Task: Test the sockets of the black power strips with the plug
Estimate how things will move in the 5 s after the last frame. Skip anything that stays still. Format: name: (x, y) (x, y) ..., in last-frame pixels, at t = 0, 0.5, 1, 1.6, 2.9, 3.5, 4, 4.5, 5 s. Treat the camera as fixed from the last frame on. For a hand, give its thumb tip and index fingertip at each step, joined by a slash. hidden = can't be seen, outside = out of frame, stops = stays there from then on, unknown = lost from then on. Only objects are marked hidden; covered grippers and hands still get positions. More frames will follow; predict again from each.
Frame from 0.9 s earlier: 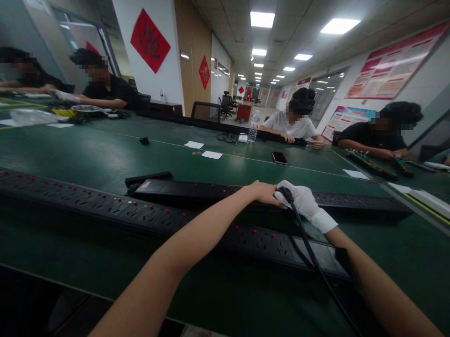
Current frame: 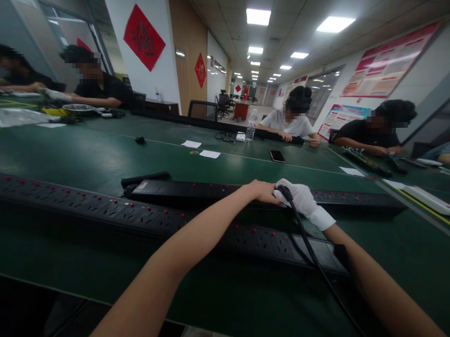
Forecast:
black plug with power cord: (284, 192) (284, 191) (285, 193) (285, 193) (267, 187) (266, 192) stops
right hand: (277, 193)/(279, 190) (277, 193)/(279, 190) (277, 193)/(279, 190) (277, 193)/(279, 190) (260, 187)/(264, 186) (262, 193)/(266, 188) (261, 194)/(262, 186) stops

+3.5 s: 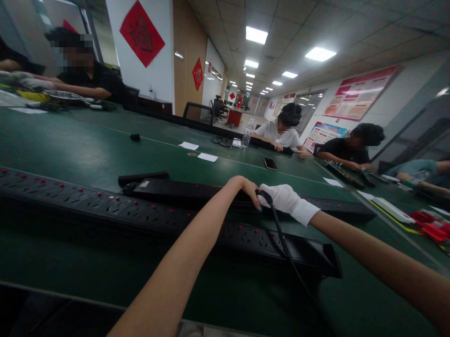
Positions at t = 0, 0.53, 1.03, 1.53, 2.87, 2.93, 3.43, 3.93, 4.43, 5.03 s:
left hand: (257, 207)/(262, 199) (258, 207)/(259, 200) (258, 207)/(259, 201) (257, 206)/(259, 201) (258, 206)/(259, 200) (258, 206)/(259, 200) (258, 207)/(260, 200) (258, 207)/(259, 200) (259, 208)/(262, 196) (257, 208)/(261, 189)

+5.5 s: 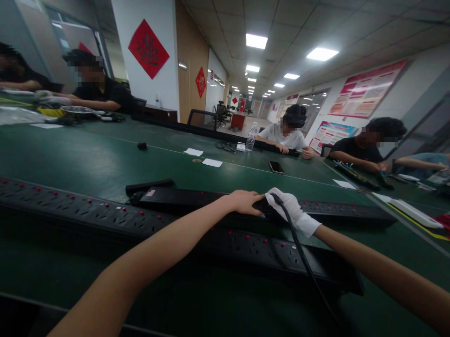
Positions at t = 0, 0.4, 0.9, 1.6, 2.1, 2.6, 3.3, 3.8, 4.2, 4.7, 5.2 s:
black plug with power cord: (272, 199) (288, 183) (258, 193) (253, 203) stops
left hand: (265, 216)/(267, 196) (262, 220)/(264, 189) (248, 220)/(254, 194) (249, 219)/(255, 198) (253, 217)/(252, 200) stops
right hand: (268, 196)/(270, 200) (277, 178)/(274, 185) (251, 187)/(254, 192) (251, 200)/(253, 198) stops

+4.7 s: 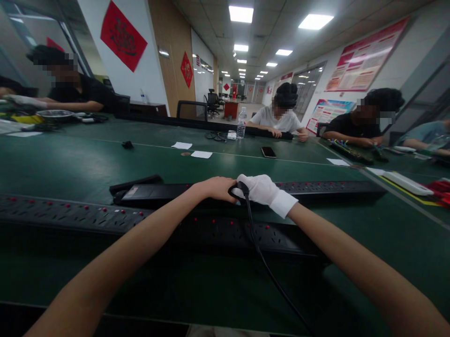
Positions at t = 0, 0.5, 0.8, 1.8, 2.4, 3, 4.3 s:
left hand: (238, 203)/(237, 189) (239, 203)/(238, 189) (238, 203)/(238, 189) (239, 200)/(240, 187) (239, 201)/(241, 186) (243, 197)/(244, 183) (239, 195)/(242, 182)

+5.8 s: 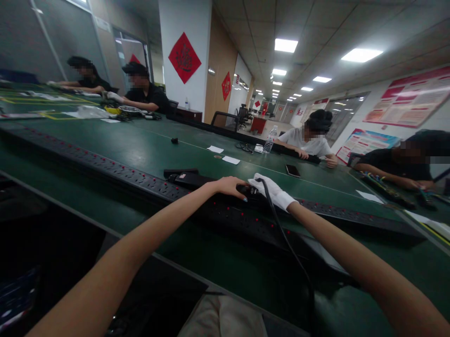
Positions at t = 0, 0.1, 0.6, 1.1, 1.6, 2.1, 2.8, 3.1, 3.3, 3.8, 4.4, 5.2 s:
right hand: (251, 178)/(253, 181) (249, 179)/(251, 178) (247, 190)/(251, 189) stops

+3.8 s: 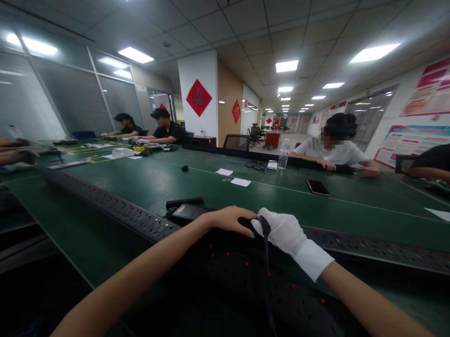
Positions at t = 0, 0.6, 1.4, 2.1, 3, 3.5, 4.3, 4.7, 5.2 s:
black plug with power cord: (262, 224) (264, 224) (263, 225) (262, 225) (272, 216) (259, 218) (240, 220) stops
left hand: (253, 237)/(263, 220) (253, 235)/(263, 223) (252, 235)/(263, 222) (251, 235)/(263, 221) (244, 234)/(256, 210) (230, 234)/(242, 212) (229, 234)/(245, 215) stops
right hand: (257, 221)/(263, 221) (256, 220)/(263, 220) (256, 222)/(263, 221) (255, 222)/(262, 220) (268, 206)/(266, 212) unknown

